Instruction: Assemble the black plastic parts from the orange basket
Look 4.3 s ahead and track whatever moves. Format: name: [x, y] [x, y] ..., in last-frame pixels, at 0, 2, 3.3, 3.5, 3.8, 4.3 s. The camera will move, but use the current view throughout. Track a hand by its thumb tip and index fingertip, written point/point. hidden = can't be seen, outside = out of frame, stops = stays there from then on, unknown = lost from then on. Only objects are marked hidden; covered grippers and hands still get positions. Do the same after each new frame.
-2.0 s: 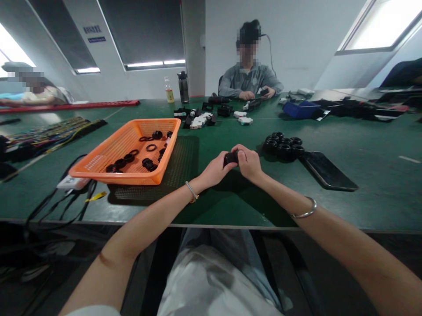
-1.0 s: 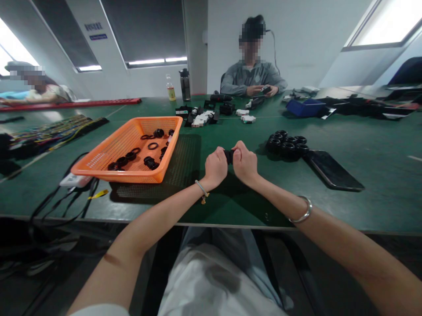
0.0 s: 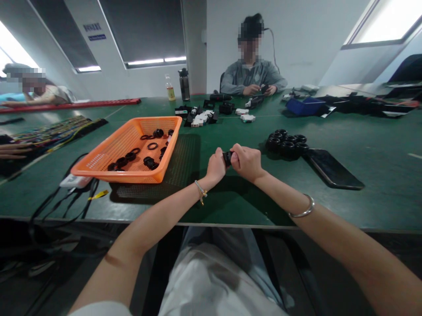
right hand: [231, 154]/[229, 156] [231, 153]/[230, 156] [233, 149]/[228, 152] [236, 147]/[230, 151] [234, 145]/[232, 153] [225, 161]/[224, 151]

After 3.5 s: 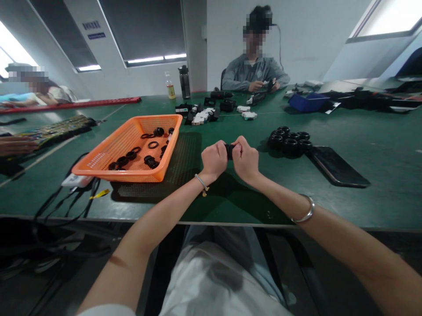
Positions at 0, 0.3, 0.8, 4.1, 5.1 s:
black plastic threaded connector: [229, 151] [230, 153] [230, 150] [277, 132] hidden
black plastic threaded connector: [150, 161] [150, 161] [150, 161] hidden [236, 150]
left hand: [221, 142]/[226, 149] [222, 143]/[226, 151] [229, 146]/[222, 143] [161, 135]/[155, 133] [228, 146]/[225, 149]
right hand: [237, 145]/[231, 149] [235, 143]/[233, 152] [226, 159]/[225, 149] [272, 134]/[268, 129] [237, 148]/[236, 147]

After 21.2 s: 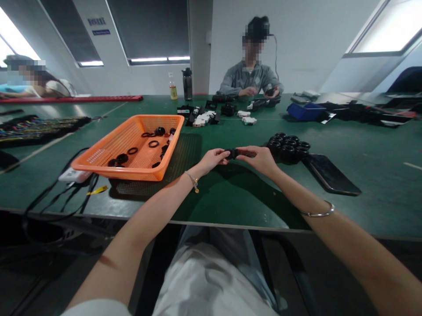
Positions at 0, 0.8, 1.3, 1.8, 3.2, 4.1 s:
left hand: [230, 153]/[229, 154] [230, 153]/[229, 155] [230, 153]/[229, 154] [228, 153]/[229, 155] [233, 158]/[232, 157] [240, 159]/[238, 160]
right hand: [236, 158]/[233, 151] [235, 158]/[233, 148] [235, 157]/[233, 149] [236, 159]/[232, 151] [237, 155]/[234, 152] [241, 149]/[242, 154]

